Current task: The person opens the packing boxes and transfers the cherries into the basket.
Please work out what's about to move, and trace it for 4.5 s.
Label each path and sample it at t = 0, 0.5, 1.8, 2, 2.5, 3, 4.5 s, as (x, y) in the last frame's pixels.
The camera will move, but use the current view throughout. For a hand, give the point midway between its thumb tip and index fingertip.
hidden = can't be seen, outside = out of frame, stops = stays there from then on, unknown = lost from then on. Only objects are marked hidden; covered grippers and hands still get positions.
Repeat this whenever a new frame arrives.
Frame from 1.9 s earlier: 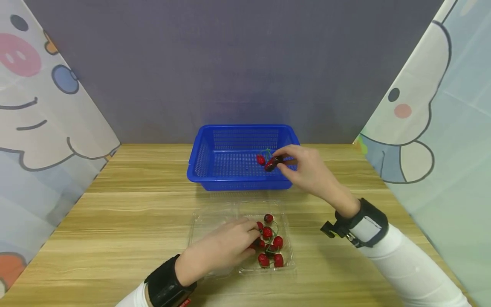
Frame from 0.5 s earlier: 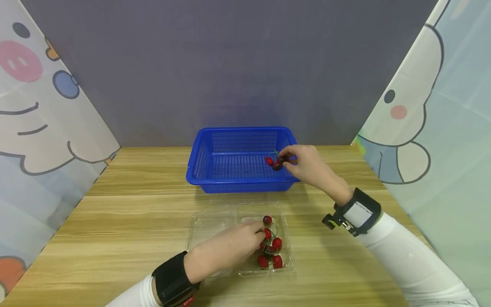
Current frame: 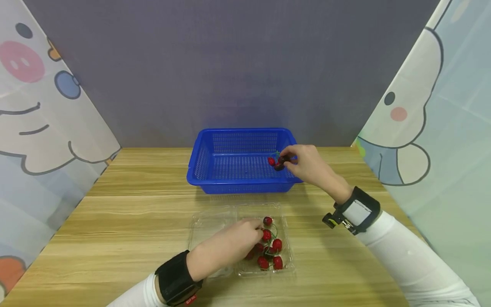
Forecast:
pair of red cherries: (252, 252) (252, 252) (252, 252) (253, 251) (253, 247) (252, 243) (247, 222)
left hand: (256, 249) (254, 248) (258, 242) (258, 241) (257, 239) (255, 235) (247, 217)
right hand: (284, 161) (284, 163) (287, 162) (288, 162) (288, 163) (287, 165) (278, 185)

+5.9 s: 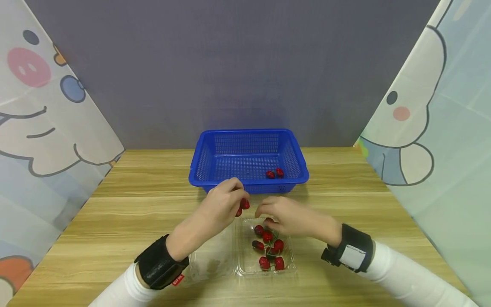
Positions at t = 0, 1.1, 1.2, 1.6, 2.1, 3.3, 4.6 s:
pair of red cherries: (242, 207) (235, 190) (234, 189) (232, 180) (228, 176) (219, 170) (219, 180)
left hand: (244, 201) (234, 179) (233, 178) (229, 170) (225, 166) (218, 160) (216, 165)
right hand: (259, 225) (253, 238) (254, 239) (254, 242) (260, 240) (256, 234) (256, 232)

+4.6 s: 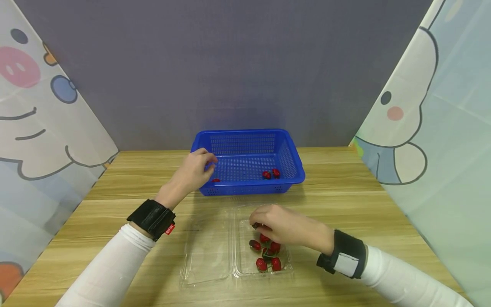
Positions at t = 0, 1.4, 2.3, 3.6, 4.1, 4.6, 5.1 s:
pair of dark red cherries: (260, 226) (262, 216) (267, 204) (271, 182) (275, 172) (275, 167) (277, 165)
left hand: (212, 166) (221, 179) (234, 201) (263, 240) (262, 248) (261, 251) (260, 254)
right hand: (253, 233) (253, 222) (259, 204) (264, 178) (268, 168) (269, 163) (270, 162)

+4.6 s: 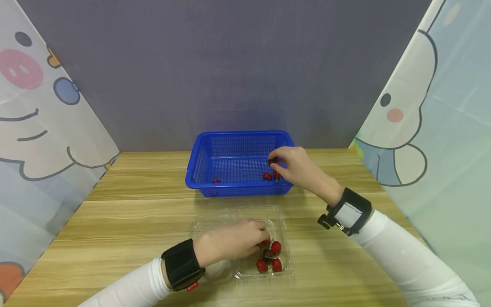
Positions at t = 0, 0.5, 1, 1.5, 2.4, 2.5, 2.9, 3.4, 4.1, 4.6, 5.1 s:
pair of dark red cherries: (275, 168) (277, 165) (279, 164) (280, 164) (275, 180) stops
pair of cherries, one red and one dark: (264, 252) (264, 252) (263, 253) (262, 254) (262, 253) (262, 253) (262, 251) (260, 250) (257, 246) stops
pair of bright red cherries: (271, 245) (271, 245) (271, 245) (271, 245) (271, 245) (271, 245) (271, 245) (270, 241) (267, 236) stops
left hand: (261, 252) (261, 255) (260, 258) (260, 259) (259, 256) (259, 256) (259, 253) (257, 252) (254, 247) (255, 241) (255, 241)
right hand: (269, 164) (271, 163) (274, 160) (276, 160) (274, 165) (273, 165) (271, 167) (271, 173) (267, 185) (266, 188) (266, 191)

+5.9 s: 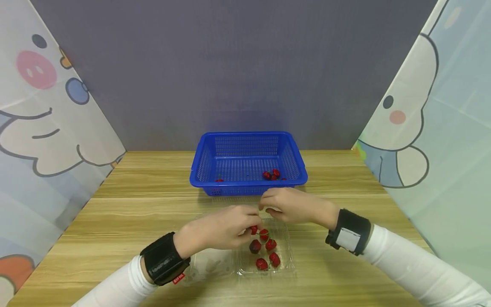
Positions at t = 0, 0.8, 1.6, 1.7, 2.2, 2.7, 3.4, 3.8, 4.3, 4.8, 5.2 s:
pair of cherries, one red and one dark: (255, 238) (250, 238) (249, 233) (247, 229) (243, 220) (240, 215) (239, 203) (239, 195) (237, 185) (231, 179) (226, 173)
left hand: (254, 235) (252, 237) (251, 231) (248, 226) (244, 216) (239, 212) (236, 202) (235, 195) (232, 188) (226, 180) (221, 175)

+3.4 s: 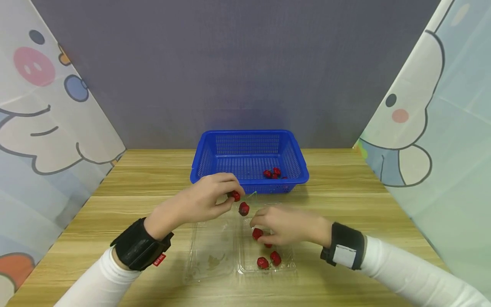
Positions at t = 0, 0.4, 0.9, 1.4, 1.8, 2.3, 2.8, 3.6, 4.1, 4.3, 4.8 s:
pair of cherries, one red and one dark: (240, 202) (240, 195) (238, 184) (232, 178) (227, 172) (221, 169) (217, 166) (222, 183) stops
left hand: (237, 202) (236, 194) (233, 187) (227, 179) (222, 174) (217, 171) (213, 167) (213, 167) (213, 169) (213, 171) (215, 173)

